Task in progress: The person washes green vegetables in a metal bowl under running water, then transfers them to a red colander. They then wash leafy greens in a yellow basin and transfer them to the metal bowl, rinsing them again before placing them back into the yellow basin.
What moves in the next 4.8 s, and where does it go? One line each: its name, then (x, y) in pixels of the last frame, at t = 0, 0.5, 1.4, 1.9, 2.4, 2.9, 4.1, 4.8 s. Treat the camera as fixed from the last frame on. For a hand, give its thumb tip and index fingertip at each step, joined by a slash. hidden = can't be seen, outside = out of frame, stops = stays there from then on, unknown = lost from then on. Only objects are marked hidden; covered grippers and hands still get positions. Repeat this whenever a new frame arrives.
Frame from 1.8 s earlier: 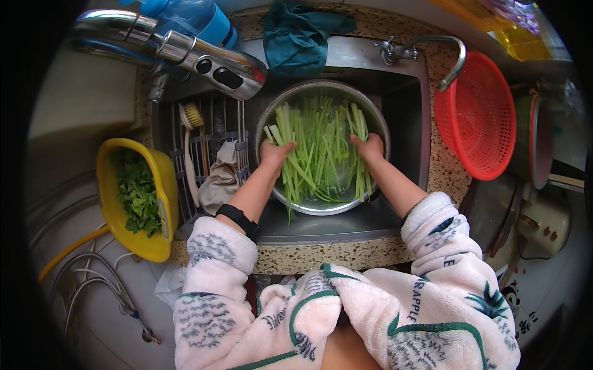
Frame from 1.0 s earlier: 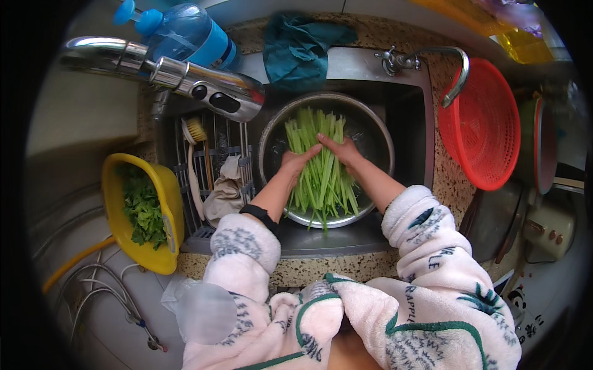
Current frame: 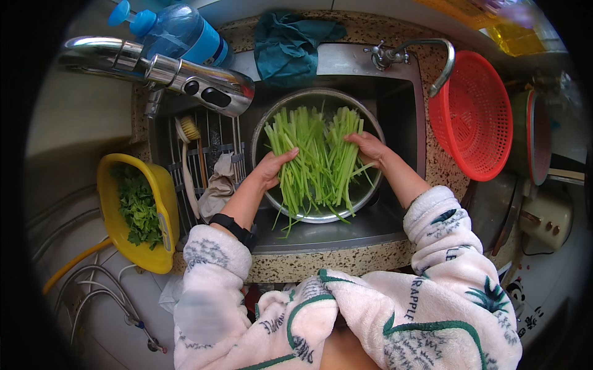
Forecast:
left hand: (297, 150)/(301, 149) (286, 146)/(270, 143) (311, 188)/(304, 143) (309, 183)/(304, 157) (318, 143)/(297, 139) (298, 156)/(272, 136) (316, 196)/(306, 197) (311, 205)/(307, 197)
right hand: (346, 138)/(338, 138) (344, 131)/(356, 125) (326, 172)/(322, 147) (328, 181)/(327, 165) (312, 139)/(323, 131) (330, 149)/(352, 122) (332, 194)/(344, 184) (351, 185)/(366, 187)

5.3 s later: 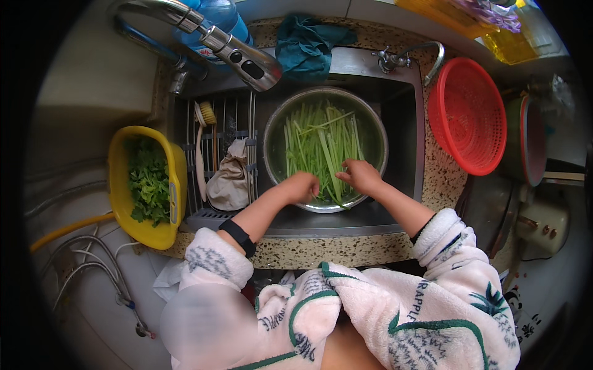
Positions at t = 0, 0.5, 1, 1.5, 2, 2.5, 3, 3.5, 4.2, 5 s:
thin celery stalk: hidden hidden hidden hidden (330, 183) (330, 175) (314, 151) (294, 142) (253, 132) hidden
left hand: (308, 196)/(314, 192) (312, 145)/(302, 128) (309, 164)/(311, 153) (303, 146)/(299, 136) (288, 152)/(285, 161) (332, 167)/(337, 169) (319, 152)/(324, 151) (292, 134)/(307, 139) (256, 124)/(266, 125) (303, 166)/(292, 156)
right hand: (336, 174)/(346, 172) (334, 166)/(342, 164) (341, 124)/(335, 117) (325, 195)/(330, 192) (339, 195)/(347, 196) (380, 226)/(379, 219) (332, 178)/(331, 187) (334, 153)/(327, 164) (364, 131)/(355, 137) (340, 200)/(347, 195)

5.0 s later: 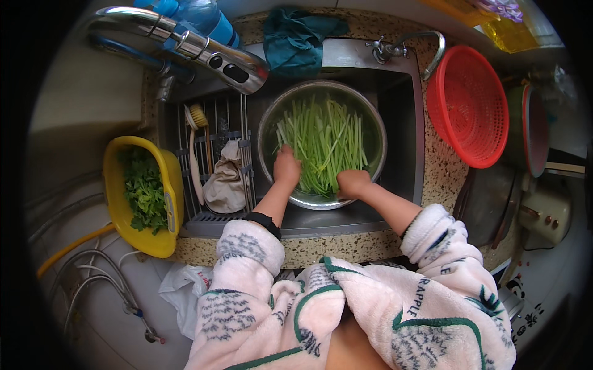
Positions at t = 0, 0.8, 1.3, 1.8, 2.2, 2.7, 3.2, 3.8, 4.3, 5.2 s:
long thick celery stalk: hidden (350, 195) (334, 168) (303, 153) (239, 146) hidden hidden hidden hidden hidden
left hand: (300, 162)/(288, 152) (322, 156)/(342, 173) (313, 132)/(325, 133) (282, 140)/(299, 141) (227, 137)/(247, 140) (293, 143)/(289, 138) (317, 140)/(310, 138) (315, 143)/(310, 139) (311, 162)/(309, 161) (310, 171)/(313, 166)
right hand: (340, 196)/(346, 189) (389, 227)/(390, 224) (399, 217)/(397, 206) (333, 174)/(338, 179) (375, 129)/(367, 139) (351, 128)/(351, 128) (335, 136)/(335, 129) (331, 137)/(332, 132) (329, 142)/(338, 141) (353, 173)/(353, 173)

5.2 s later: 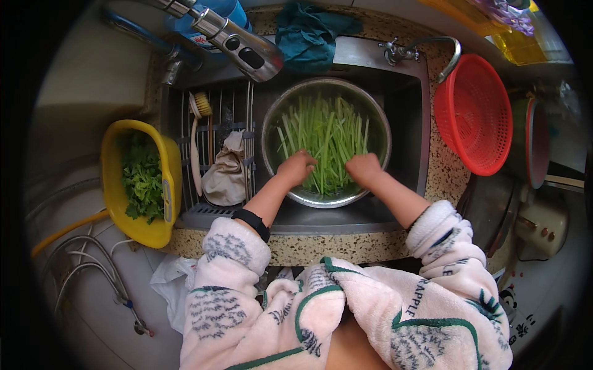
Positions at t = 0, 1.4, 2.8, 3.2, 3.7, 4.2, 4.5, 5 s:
bunch of green celery stalks: (325, 143) (324, 138) (322, 135) (323, 132) (322, 142) (325, 145) (324, 147) (329, 131)
left hand: (312, 169)/(315, 163) (302, 139)/(277, 126) (315, 170)/(303, 130) (319, 155)/(307, 130) (317, 160)/(313, 120) (313, 157)/(310, 129) (310, 133)/(296, 138) (313, 150)/(288, 127)
right hand: (355, 173)/(355, 173) (344, 134)/(372, 117) (320, 152)/(336, 119) (322, 143)/(331, 113) (322, 146)/(328, 121) (331, 148)/(331, 130) (341, 133)/(353, 128) (343, 132)/(362, 122)

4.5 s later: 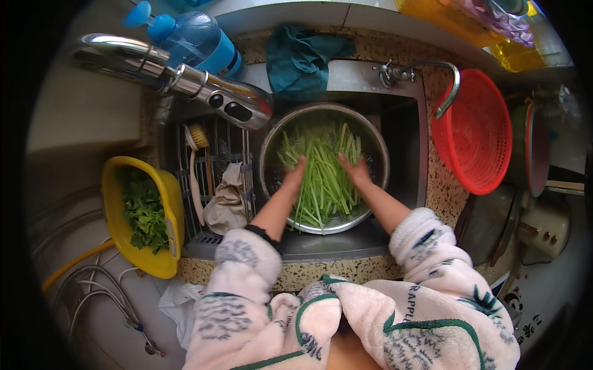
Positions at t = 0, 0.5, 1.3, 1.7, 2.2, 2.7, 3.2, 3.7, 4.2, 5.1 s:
bunch of green celery stalks: (322, 178) (325, 166) (324, 169) (317, 165) (328, 138) (361, 139) (362, 140) (334, 140) (326, 145) (330, 148)
left hand: (307, 157)/(294, 161) (311, 176)/(286, 154) (306, 160)/(285, 158) (329, 175)/(319, 158) (350, 184)/(318, 133) (387, 208)/(350, 126) (387, 216)/(374, 155) (361, 203)/(346, 150) (356, 209)/(327, 147) (354, 207)/(335, 153)
right hand: (339, 155)/(351, 149) (341, 155)/(360, 143) (344, 149)/(359, 147) (321, 155)/(320, 153) (342, 173)/(347, 133) (391, 233)/(427, 152) (383, 216)/(417, 134) (360, 210)/(390, 135) (355, 209)/(379, 137) (352, 207)/(377, 142)

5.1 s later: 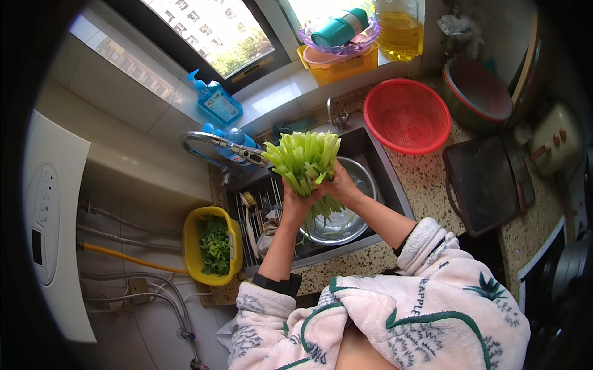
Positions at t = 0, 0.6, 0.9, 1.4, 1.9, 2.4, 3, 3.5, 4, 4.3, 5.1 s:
bunch of green celery stalks: (305, 169) (309, 167) (316, 173) (347, 159) (390, 121) (396, 123) (392, 121) stops
small celery piece: hidden hidden hidden hidden (339, 230) (339, 230) (339, 230) (340, 233) (329, 151) hidden hidden
left hand: (324, 191)/(299, 165) (325, 190)/(302, 162) (332, 195)/(312, 167) (359, 178)/(348, 150) (403, 110)/(382, 93) (378, 110)/(378, 106) (302, 217)/(304, 214) (288, 240)/(289, 235) (297, 235)/(298, 229) (305, 237)/(305, 232) (311, 234)/(312, 234)
right hand: (311, 183)/(315, 152) (314, 180)/(319, 151) (319, 185)/(329, 156) (360, 161)/(358, 149) (418, 105)/(393, 112) (424, 110)/(420, 110) (353, 188)/(348, 186) (342, 238)/(346, 233) (353, 159)/(351, 154) (391, 132)/(389, 118) (373, 194)/(375, 185)

